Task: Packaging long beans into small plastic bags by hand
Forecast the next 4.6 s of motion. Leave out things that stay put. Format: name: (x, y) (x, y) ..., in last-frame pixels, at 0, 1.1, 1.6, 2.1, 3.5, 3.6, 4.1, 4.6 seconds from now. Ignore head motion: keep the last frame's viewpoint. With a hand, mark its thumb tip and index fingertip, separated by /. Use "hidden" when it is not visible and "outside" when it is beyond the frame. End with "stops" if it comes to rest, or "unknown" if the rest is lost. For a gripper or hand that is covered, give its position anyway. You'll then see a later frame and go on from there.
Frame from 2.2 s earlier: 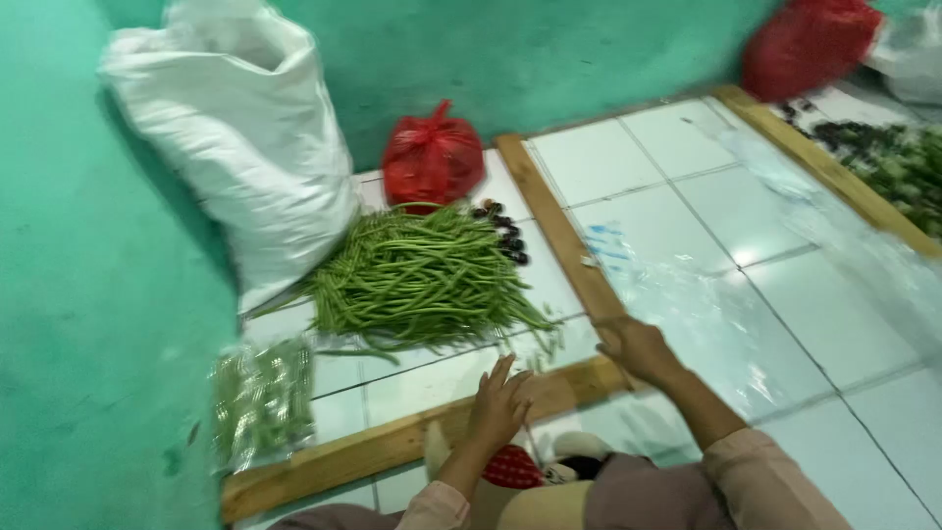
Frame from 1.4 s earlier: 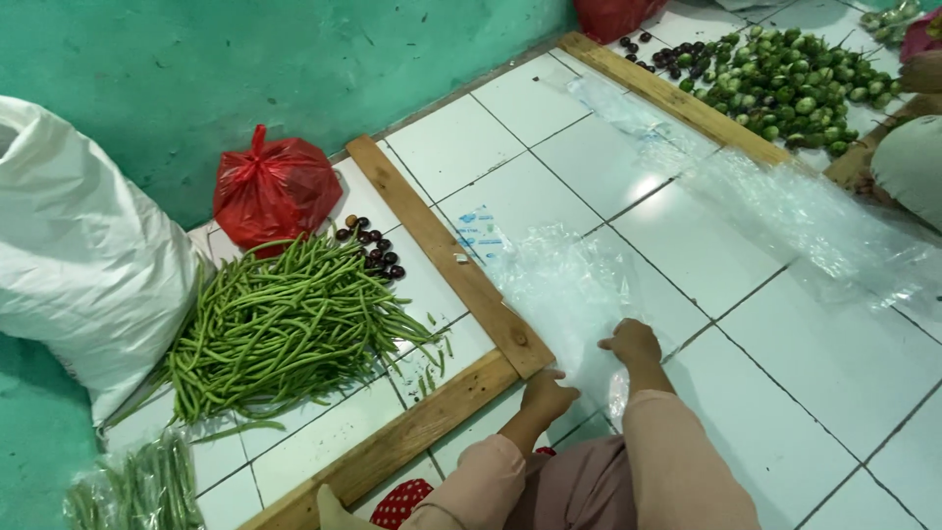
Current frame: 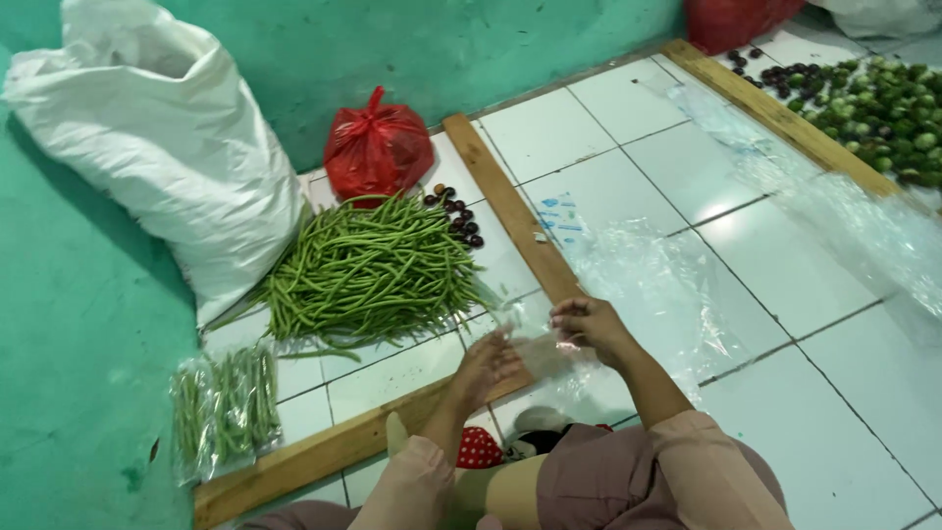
small clear plastic bag: (530, 336) (302, 373) (337, 368) (339, 367) (336, 365) (337, 366) (332, 364) (342, 366)
green long bean: hidden hidden hidden hidden (373, 303) (369, 304) (319, 323) (323, 347)
left hand: (506, 329)/(514, 324) (313, 375)/(312, 379) (334, 374)/(332, 372) (346, 371)/(346, 366) (337, 361)/(336, 362) (337, 361)/(335, 363) (335, 362)/(332, 364) (333, 360)/(338, 352)
right hand: (552, 322)/(553, 312) (303, 371)/(299, 363) (339, 355)/(346, 354) (332, 380)/(335, 355) (391, 305)/(388, 294) (387, 299)/(385, 290) (351, 296)/(344, 299) (350, 321)/(344, 326)

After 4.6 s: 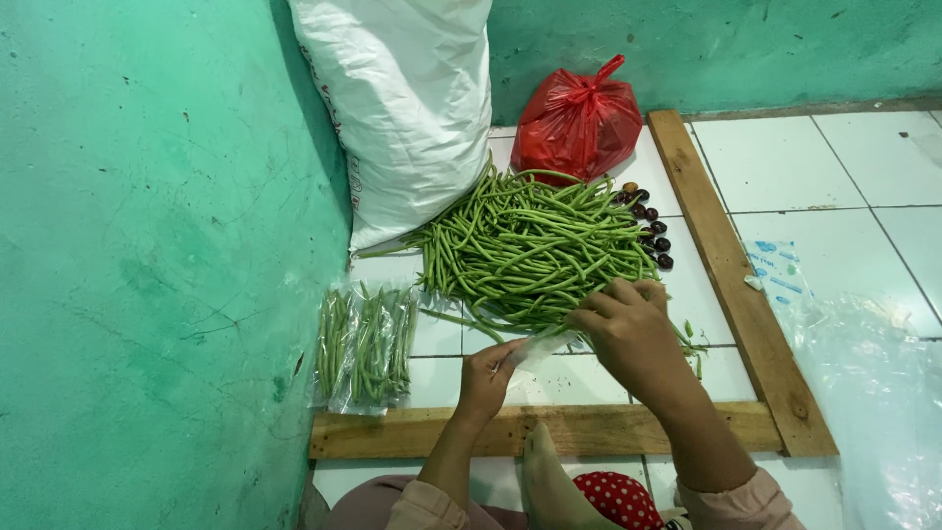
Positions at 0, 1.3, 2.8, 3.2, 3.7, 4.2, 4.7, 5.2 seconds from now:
small clear plastic bag: (530, 358) (518, 353) (510, 338) (517, 345) (520, 347) (532, 346) stops
green long bean: (542, 337) (517, 367) (485, 357) (491, 353) (491, 349) (500, 343) stops
green long bean: hidden hidden hidden hidden (541, 279) (602, 266) (579, 274) (577, 276)
left hand: (522, 347)/(528, 340) (487, 334)/(513, 322) (491, 329)/(494, 324) (515, 340)/(511, 329) (518, 340)/(515, 331) (524, 346)/(524, 339) stops
right hand: (583, 320)/(575, 323) (530, 343)/(528, 294) (557, 325)/(560, 321) (560, 306)/(549, 286) (568, 268)/(570, 262) (618, 253)/(626, 245) (586, 264)/(594, 256) (583, 268)/(591, 260)

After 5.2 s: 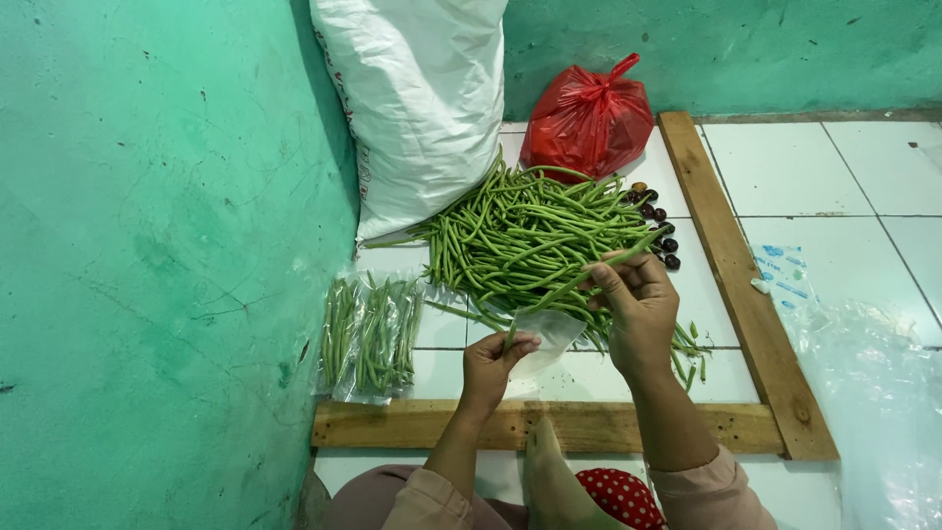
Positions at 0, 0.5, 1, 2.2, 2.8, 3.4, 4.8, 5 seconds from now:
small clear plastic bag: (542, 347) (539, 355) (543, 352) (536, 338) (507, 308) (522, 311) (539, 327) (545, 329)
green long bean: (511, 339) (511, 346) (515, 340) (518, 349) (490, 326) (498, 334) hidden hidden
green long bean: (592, 272) (546, 294) (538, 303) (529, 343) (495, 326) (504, 334) hidden hidden
left hand: (535, 344)/(534, 337) (536, 345)/(538, 330) (539, 346)/(538, 332) (540, 351)/(543, 340) (509, 328)/(509, 320) (516, 333)/(514, 319) (530, 340)/(531, 327) (532, 345)/(538, 335)
right hand: (598, 265)/(606, 257) (537, 294)/(561, 277) (564, 263)/(564, 259) (534, 295)/(538, 290) (577, 292)/(581, 281) (574, 331)/(584, 320) (745, 255)/(740, 250) (746, 246)/(740, 239)

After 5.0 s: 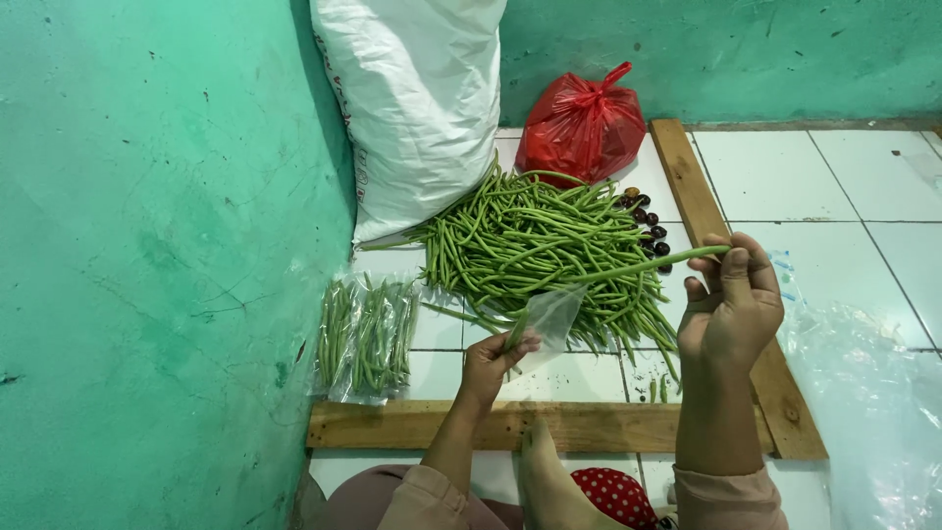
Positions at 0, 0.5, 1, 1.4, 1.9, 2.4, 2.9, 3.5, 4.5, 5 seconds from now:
small clear plastic bag: (542, 330) (547, 336) (551, 337) (550, 336) (538, 340) (534, 340) (530, 340) (533, 332) (521, 321) (538, 333)
green long bean: (636, 268) (620, 281) (617, 284) (570, 307) (528, 329) (526, 347) (526, 352) hidden hidden hidden
left hand: (529, 345)/(535, 336) (533, 352)/(540, 339) (536, 349)/(539, 336) (537, 351)/(543, 335) (534, 345)/(540, 334) (525, 343)/(532, 335) (529, 344)/(530, 335) (532, 351)/(527, 337) (517, 335)/(513, 323) (536, 348)/(532, 331)
right hand: (737, 248)/(731, 241) (714, 246)/(710, 237) (715, 242)/(710, 231) (620, 259)/(617, 249) (544, 291)/(552, 288) (534, 312)/(541, 313) (543, 307)/(549, 300) (559, 311)/(586, 311) (578, 292)/(581, 289) (712, 264)/(717, 263)

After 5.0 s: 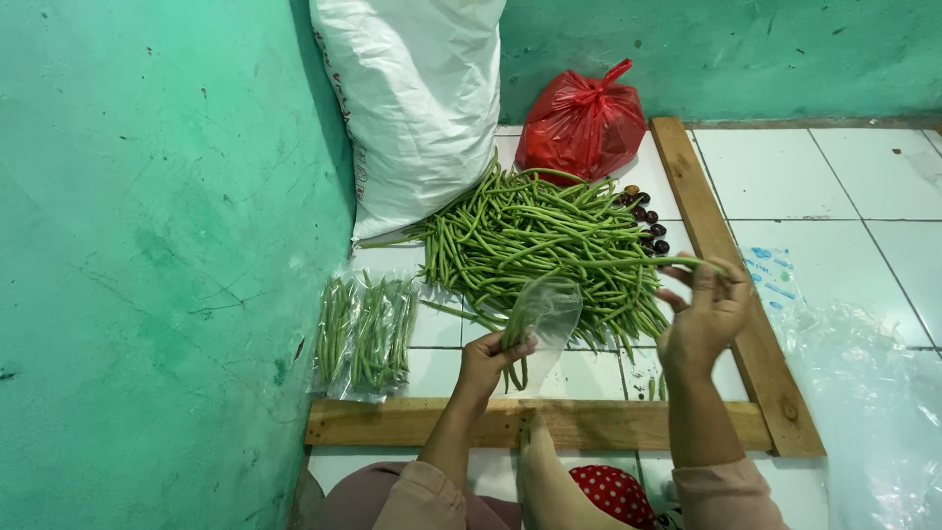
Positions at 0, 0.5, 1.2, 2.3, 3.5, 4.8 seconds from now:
small clear plastic bag: (537, 331) (543, 334) (550, 341) (530, 342) (512, 324) (508, 320)
green long bean: (626, 264) (657, 283) (586, 305) (536, 353) hidden hidden
left hand: (535, 346)/(531, 329) (535, 354)/(534, 337) (542, 358)/(541, 341) (528, 344)/(532, 326) (510, 334)/(509, 321) (509, 329)/(505, 319)
right hand: (711, 262)/(716, 261) (756, 277)/(761, 275) (628, 267)/(627, 258) (528, 318)/(546, 314) (584, 274)/(592, 277) (587, 285)/(591, 285)

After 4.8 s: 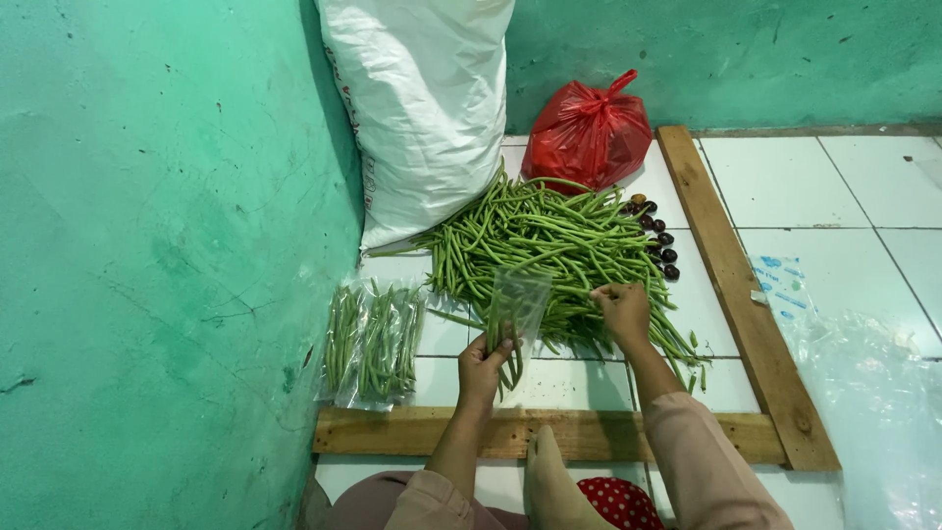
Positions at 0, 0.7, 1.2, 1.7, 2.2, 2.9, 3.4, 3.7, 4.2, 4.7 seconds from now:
small clear plastic bag: (515, 327) (521, 327) (531, 336) (549, 357) (547, 357) (519, 350) (450, 356) (380, 361) (326, 336) (321, 333)
green long bean: (577, 294) (633, 247) (611, 276) (576, 319) (559, 341) (542, 347) hidden hidden hidden hidden
left hand: (516, 336)/(512, 326) (519, 338)/(515, 326) (531, 343)/(528, 332) (551, 362)/(552, 346) (546, 361)/(547, 344) (518, 339)/(515, 326) (454, 341)/(440, 324) (380, 351)/(369, 333) (336, 347)/(315, 328) (362, 374)/(353, 343)
right hand: (594, 292)/(598, 293) (741, 226)/(732, 227) (699, 227)/(693, 228) (612, 243)/(613, 237) (563, 271)/(565, 269) (535, 302)/(552, 270) (464, 355)/(466, 331) (406, 355)/(406, 332) (342, 338)/(357, 319) (364, 355)/(360, 326)

